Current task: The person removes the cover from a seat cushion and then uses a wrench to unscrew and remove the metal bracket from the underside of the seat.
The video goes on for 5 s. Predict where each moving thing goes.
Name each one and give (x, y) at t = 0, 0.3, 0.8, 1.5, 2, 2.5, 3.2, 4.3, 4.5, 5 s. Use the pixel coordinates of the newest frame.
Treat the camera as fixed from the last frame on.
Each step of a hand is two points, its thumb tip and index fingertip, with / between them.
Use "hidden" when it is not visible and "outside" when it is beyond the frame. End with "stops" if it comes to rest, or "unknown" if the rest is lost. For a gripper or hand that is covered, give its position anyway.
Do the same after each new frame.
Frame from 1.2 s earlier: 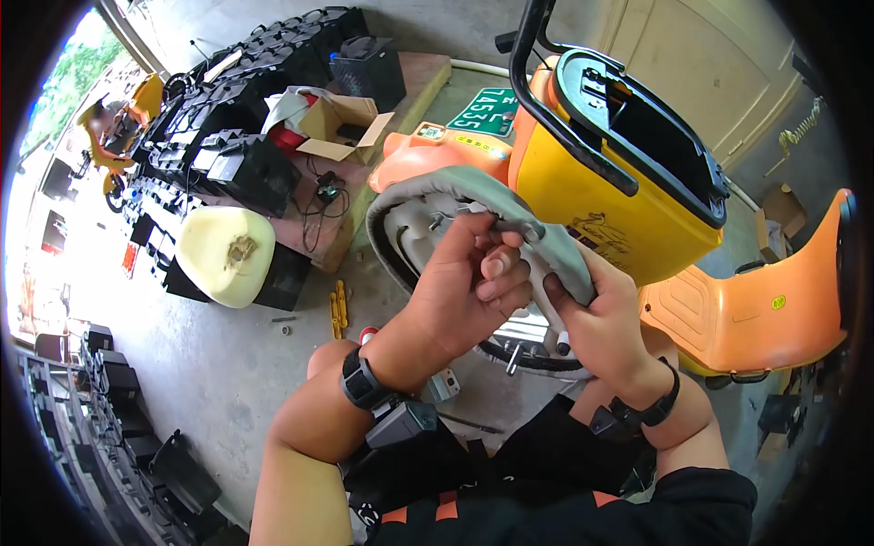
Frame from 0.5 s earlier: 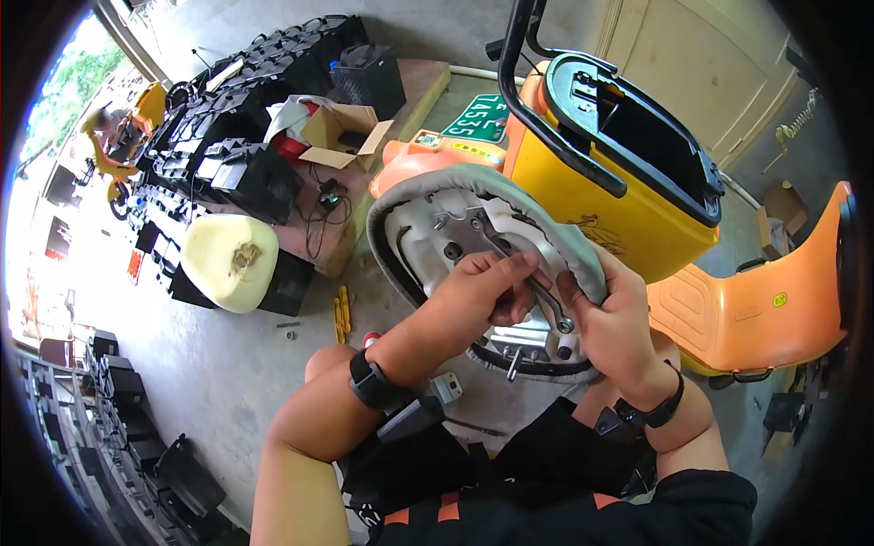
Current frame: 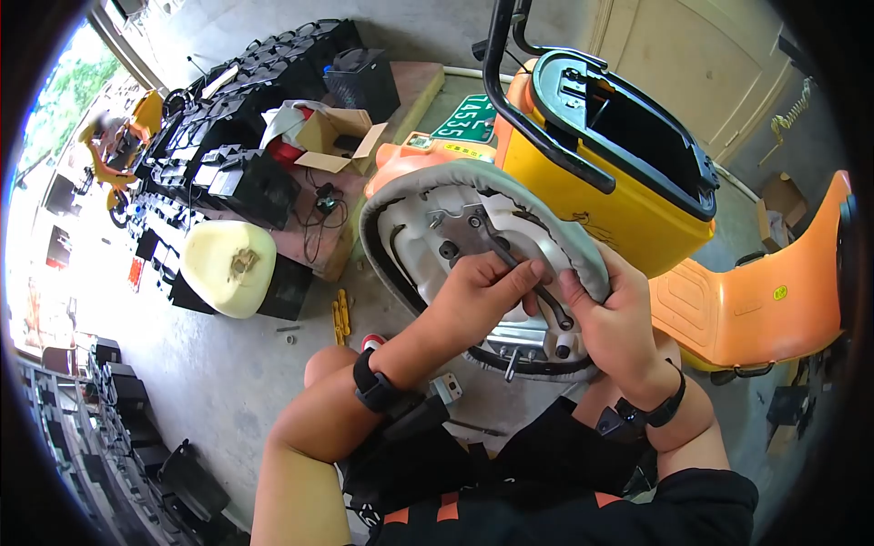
grey padded seat with white base: (486, 265) (489, 265) (497, 264) (502, 254) (504, 252) (500, 253) (484, 266) (494, 255) stops
metal socket wrench: (524, 272) (524, 271) (503, 259) (484, 239) (489, 245) (504, 259) (527, 252) (485, 250) (480, 247) (469, 246)
left hand: (541, 261)/(542, 291) (537, 266)/(535, 290) (519, 249)/(534, 283) (481, 226)/(501, 254) (485, 228)/(507, 259) (491, 229)/(525, 269) (496, 231)/(532, 253) (492, 238)/(497, 265) (492, 236)/(492, 261) (483, 224)/(482, 245)
right hand: (565, 277)/(564, 239) (565, 276)/(564, 238) (561, 269)/(559, 238) (573, 253)/(572, 221) (578, 256)/(576, 224) (573, 259)/(572, 227) (551, 281)/(545, 239) (564, 260)/(562, 229) stops

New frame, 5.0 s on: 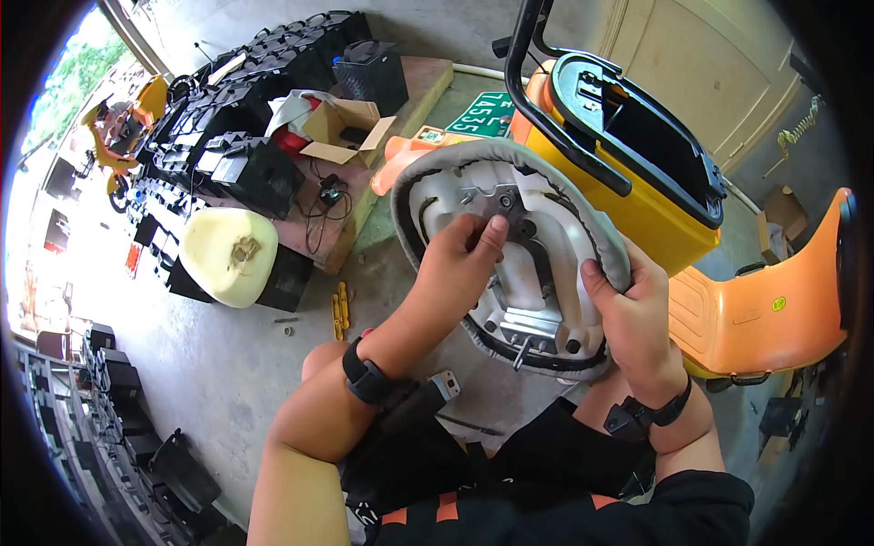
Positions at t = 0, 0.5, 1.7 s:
metal socket wrench: (485, 242) (523, 267) (548, 250)
left hand: (501, 220)/(497, 241) (503, 217)/(524, 240) (485, 208)/(512, 244)
right hand: (584, 263)/(585, 230) (583, 265)/(581, 231) (570, 279)/(571, 232)

